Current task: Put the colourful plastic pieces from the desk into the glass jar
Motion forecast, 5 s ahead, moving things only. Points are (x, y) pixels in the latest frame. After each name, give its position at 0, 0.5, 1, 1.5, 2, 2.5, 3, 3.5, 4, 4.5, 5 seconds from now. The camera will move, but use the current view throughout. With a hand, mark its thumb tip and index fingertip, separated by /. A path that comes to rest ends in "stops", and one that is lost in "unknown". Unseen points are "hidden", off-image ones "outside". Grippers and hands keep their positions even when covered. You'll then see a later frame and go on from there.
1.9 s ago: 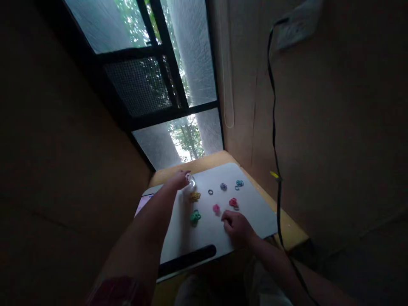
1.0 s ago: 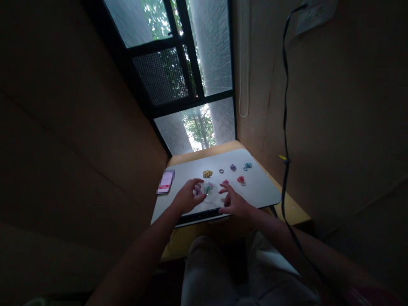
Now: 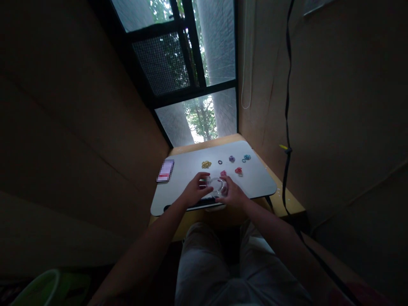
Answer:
clear round jar lid: (210, 184) (186, 185) (185, 179) (187, 179) (188, 177) hidden hidden hidden hidden hidden (185, 179)
bunch of yellow plastic rings: (207, 164) (207, 164) (207, 164) (207, 164) (207, 164) hidden hidden hidden (191, 170) (196, 177) (200, 178)
left hand: (213, 189)/(209, 176) (194, 185)/(186, 179) (190, 182)/(183, 175) (191, 181)/(184, 174) (193, 177)/(188, 169) (208, 167)/(213, 162) (207, 164)/(206, 165) unknown

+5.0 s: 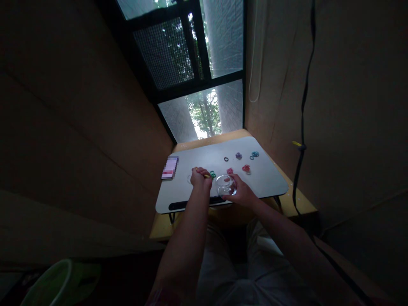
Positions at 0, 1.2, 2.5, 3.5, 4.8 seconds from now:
left hand: (199, 165)/(197, 170) (213, 167)/(213, 170) (213, 174)/(214, 173) (217, 173)/(218, 174) (219, 176)/(223, 176)

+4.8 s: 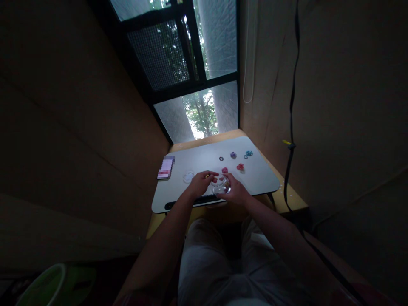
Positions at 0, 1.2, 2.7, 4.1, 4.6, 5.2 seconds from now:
left hand: (214, 175)/(218, 175) (214, 175)/(212, 176) (211, 174)/(213, 177) (216, 176)/(217, 180) (208, 174)/(210, 179) (210, 178)/(215, 176)

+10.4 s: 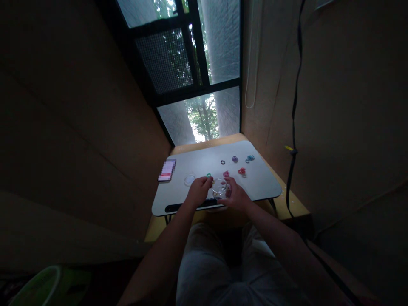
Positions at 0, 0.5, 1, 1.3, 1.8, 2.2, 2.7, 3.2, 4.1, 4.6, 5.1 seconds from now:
bunch of yellow plastic rings: hidden hidden hidden hidden (202, 186) (210, 181) (212, 184) (213, 184) (217, 193) stops
left hand: (212, 177)/(211, 188) (206, 179)/(207, 187) (199, 178)/(200, 175) (198, 178)/(200, 178) (206, 181)/(205, 177) (212, 180)/(212, 185) (214, 183)/(213, 190) (215, 182)/(213, 187) (208, 184)/(215, 182) (212, 181)/(213, 179) (216, 181)/(212, 187)

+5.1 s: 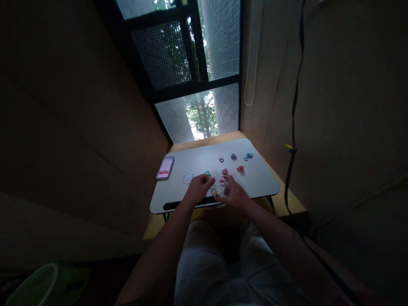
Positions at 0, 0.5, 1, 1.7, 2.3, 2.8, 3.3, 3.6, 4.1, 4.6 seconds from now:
left hand: (215, 179)/(210, 185) (208, 178)/(214, 181) (210, 184)/(214, 177) (211, 177)/(216, 182) (213, 179)/(217, 181) (212, 176)/(211, 188) (211, 179)/(215, 181) (213, 177)/(216, 178) (211, 177)/(212, 183) (211, 180)/(214, 181)

